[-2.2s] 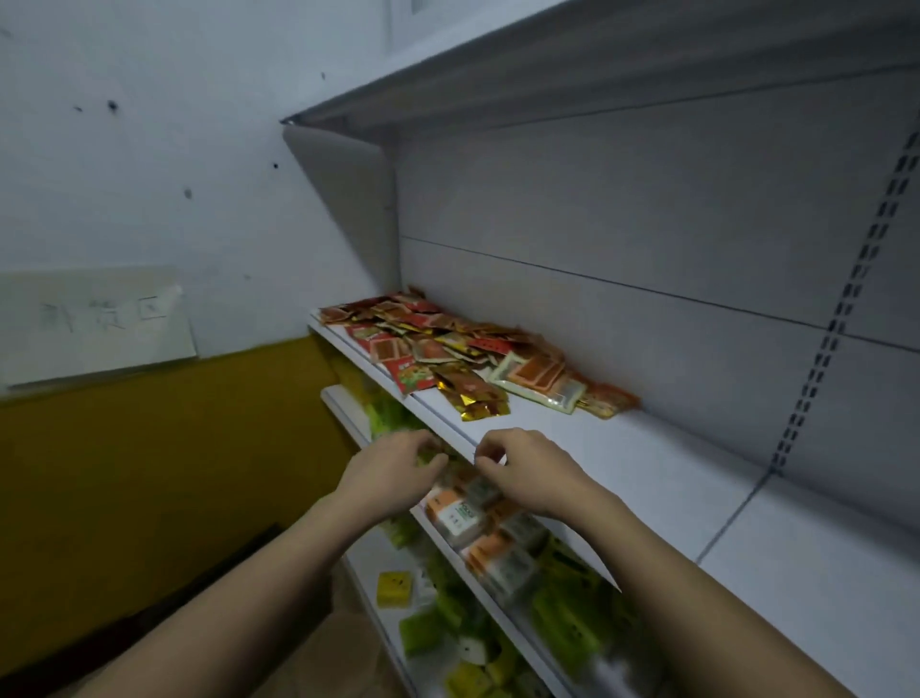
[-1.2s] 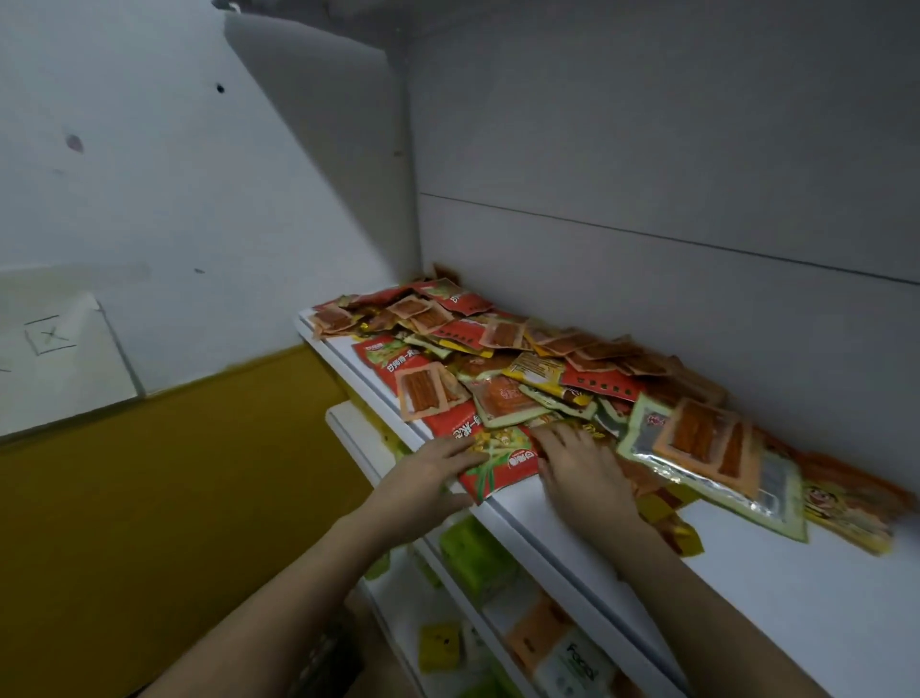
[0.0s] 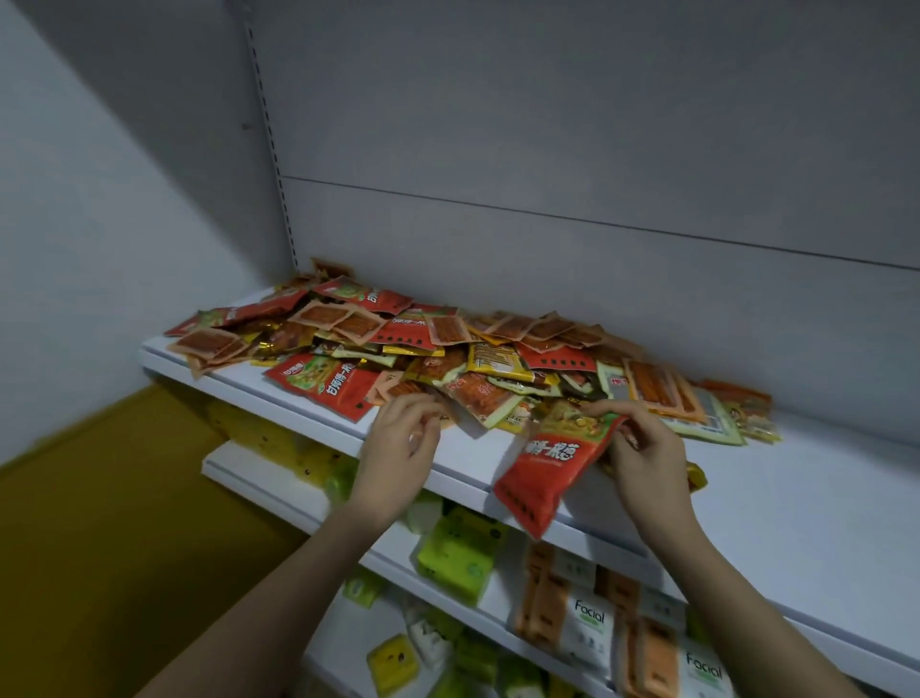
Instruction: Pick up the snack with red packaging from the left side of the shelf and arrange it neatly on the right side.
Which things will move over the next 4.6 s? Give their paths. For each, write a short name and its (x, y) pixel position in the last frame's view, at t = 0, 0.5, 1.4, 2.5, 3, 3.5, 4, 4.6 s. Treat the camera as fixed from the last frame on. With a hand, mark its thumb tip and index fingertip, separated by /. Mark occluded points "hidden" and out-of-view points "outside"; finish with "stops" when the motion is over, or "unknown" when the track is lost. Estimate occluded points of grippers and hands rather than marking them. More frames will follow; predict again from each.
red snack packet: (553, 461) (448, 495) (208, 394) (229, 391) (113, 301) (112, 290) (118, 293) hidden
red snack packet: (328, 381) (328, 381) (316, 373) (204, 328) (171, 321) (166, 306) (170, 310) (261, 297)
red snack packet: (269, 304) (269, 304) (269, 304) (269, 304) (269, 304) (267, 292) (266, 284) (315, 278)
left hand: (432, 417)/(444, 411) (451, 480)/(441, 469) (182, 390)/(184, 382) (202, 337)/(234, 340) (143, 304)/(161, 307) (134, 287)/(153, 294) (138, 290)/(155, 298) (253, 275)/(276, 283)
right hand: (607, 424)/(587, 414) (468, 443)/(462, 420) (301, 417)/(296, 384) (225, 350)/(227, 332) (234, 314)/(239, 313) (281, 293)/(280, 301) (262, 302)/(269, 298) (335, 308)/(334, 303)

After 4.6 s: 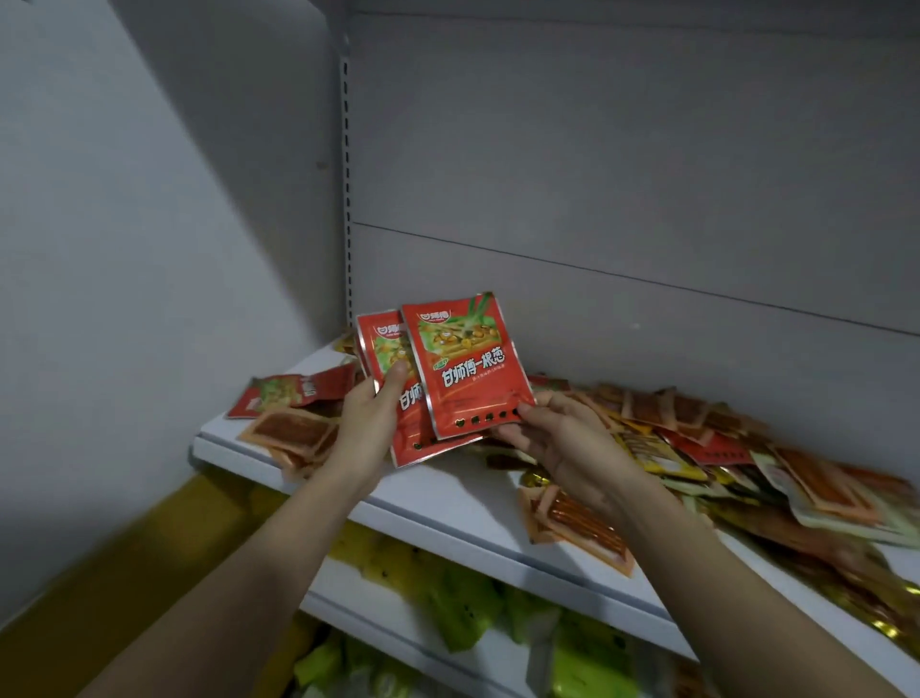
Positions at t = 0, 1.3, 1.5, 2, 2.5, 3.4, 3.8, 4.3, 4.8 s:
red snack packet: (398, 386) outside outside outside outside outside outside outside outside
red snack packet: (467, 364) outside outside outside outside outside outside stops
left hand: (402, 363)/(419, 370) outside outside outside outside outside outside outside outside
right hand: (516, 409)/(513, 402) outside outside outside outside outside outside outside outside

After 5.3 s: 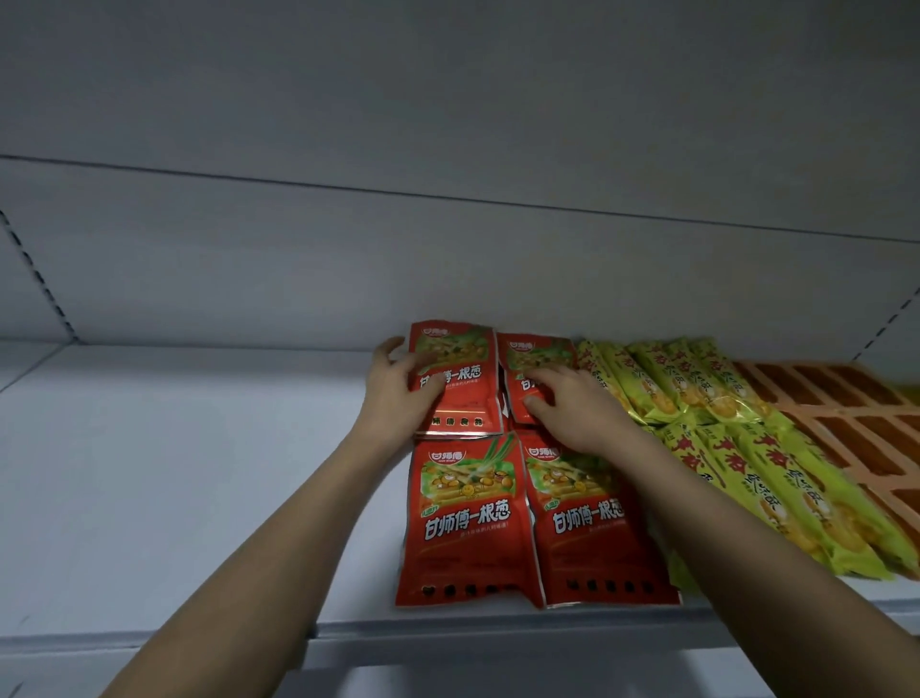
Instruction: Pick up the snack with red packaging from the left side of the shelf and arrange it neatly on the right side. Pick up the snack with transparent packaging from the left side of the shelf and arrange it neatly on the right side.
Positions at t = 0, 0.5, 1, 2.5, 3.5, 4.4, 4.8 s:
left hand: (449, 367)/(438, 349) (469, 396)/(466, 365) (472, 390)/(461, 366) unknown

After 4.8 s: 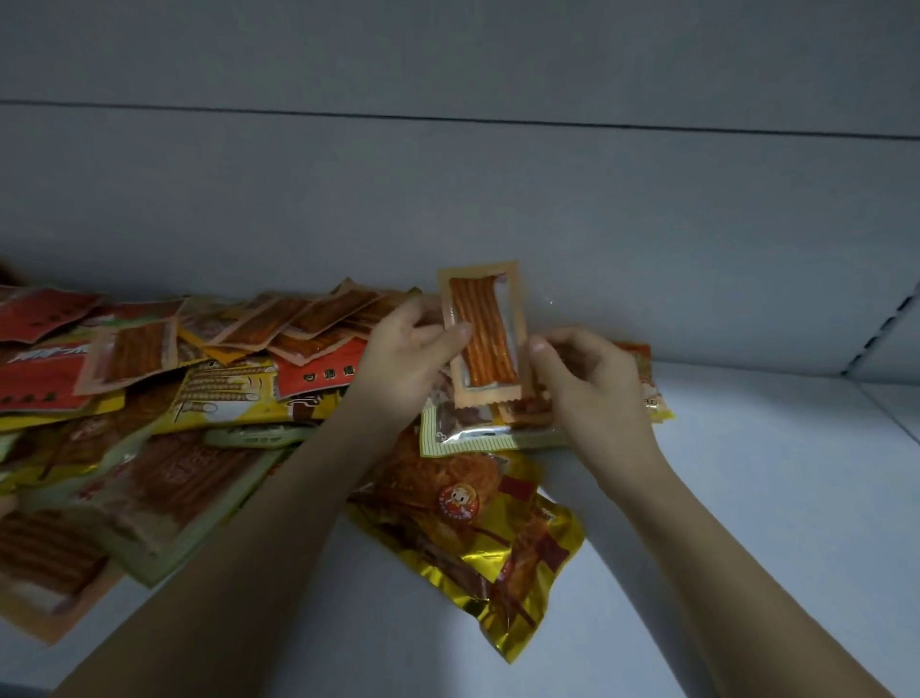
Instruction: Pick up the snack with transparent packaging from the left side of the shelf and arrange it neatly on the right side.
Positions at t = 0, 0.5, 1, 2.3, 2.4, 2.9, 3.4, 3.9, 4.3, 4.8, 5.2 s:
clear packet of spicy strips: (484, 332) (458, 334) (465, 335) (407, 296) (424, 303) (324, 248) (228, 256) (254, 260) (307, 269) (654, 289) outside
clear packet of spicy strips: (513, 386) (520, 387) (539, 322) (467, 311) (476, 318) (354, 245) (245, 239) (270, 240) (432, 261) (733, 299) outside
clear packet of spicy strips: hidden hidden (542, 403) (558, 311) (537, 322) (401, 251) (293, 231) (316, 230) (368, 249) (801, 300) outside
clear packet of spicy strips: (332, 309) (332, 309) (332, 309) (332, 309) (332, 309) (353, 311) (373, 313) (384, 309) (448, 347) outside hidden
clear packet of spicy strips: (313, 344) (313, 344) (313, 344) (313, 344) (313, 344) hidden hidden hidden (438, 384) (455, 361) (455, 361)
left hand: (467, 324)/(469, 310) (442, 314)/(450, 303) (463, 321)/(457, 301) (456, 325)/(436, 274) (470, 326)/(450, 279) (392, 276)/(350, 233) (296, 254)/(205, 242) (324, 252)/(244, 241) (375, 281)/(306, 254) (744, 349)/(692, 271) outside
right hand: (534, 340)/(522, 347) (520, 390)/(546, 384) (556, 344)/(557, 341) (575, 328)/(576, 328) (555, 335)/(558, 339) (520, 336)/(510, 353) (394, 314)/(415, 323) (399, 314)/(416, 325) (511, 359)/(504, 359) (883, 386)/(861, 378) outside

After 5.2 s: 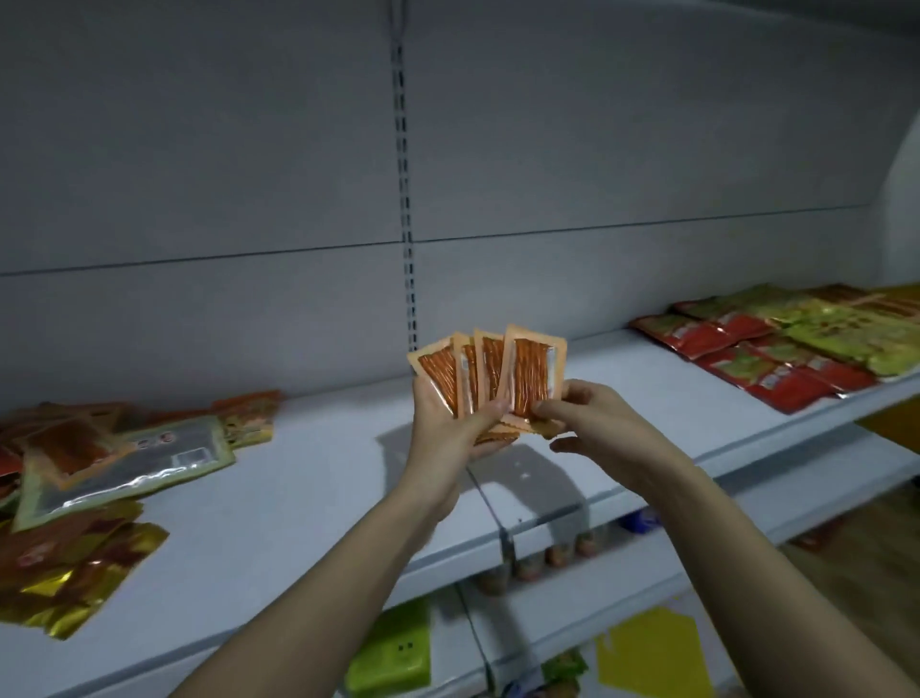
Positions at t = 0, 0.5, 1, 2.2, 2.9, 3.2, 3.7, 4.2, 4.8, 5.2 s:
clear packet of spicy strips: (437, 374) (723, 366) (802, 303) (836, 268) (821, 264) (828, 263) (850, 267) (842, 259) (845, 263) (857, 269)
clear packet of spicy strips: (467, 374) (761, 370) (840, 302) (852, 263) (828, 261) (834, 259) (860, 262) (853, 262) (869, 265) (886, 259)
clear packet of spicy strips: (494, 374) (802, 373) (869, 307) (886, 264) (858, 260) (863, 257) (892, 265) (855, 288) (873, 291) (873, 291)
clear packet of spicy strips: (532, 379) (875, 387) (919, 312) (919, 274) (854, 290) (857, 291) (857, 291) (857, 291) (857, 291) hidden
left hand: (506, 402)/(466, 360) (776, 391)/(744, 359) (849, 321)/(819, 300) (871, 273)/(836, 268) (848, 269)/(820, 263) (853, 265)/(826, 261) (870, 269)/(857, 270) (853, 261)/(845, 256) (862, 266)/(848, 266) (859, 273)/(859, 269)
right hand: (537, 406)/(533, 408) (831, 387)/(812, 379) (888, 321)/(878, 319) (898, 283)/(889, 283) (827, 296)/(834, 288) (863, 239)/(853, 249) (879, 268)/(871, 257) (845, 285)/(836, 282) (880, 249)/(865, 251) (881, 259)/(876, 250)

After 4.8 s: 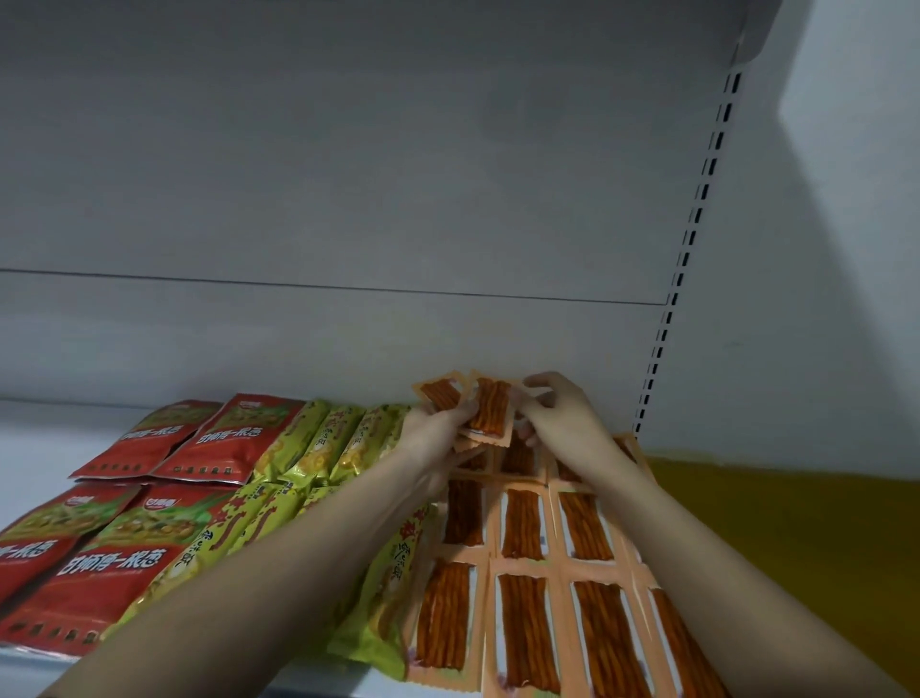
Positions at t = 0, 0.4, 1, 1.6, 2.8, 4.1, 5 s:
clear packet of spicy strips: (441, 394) (494, 411) (503, 426) (554, 428) (534, 451) hidden hidden
clear packet of spicy strips: (490, 409) (568, 407) (575, 452) hidden (584, 456) hidden hidden
left hand: (477, 407)/(474, 401) (494, 420)/(505, 412) (499, 429)/(499, 422) (546, 428)/(550, 428) (524, 440)/(519, 442) outside outside
right hand: (513, 383)/(521, 381) (565, 405)/(580, 385) (584, 450)/(586, 435) (556, 418)/(565, 406) (581, 407)/(578, 412) outside outside

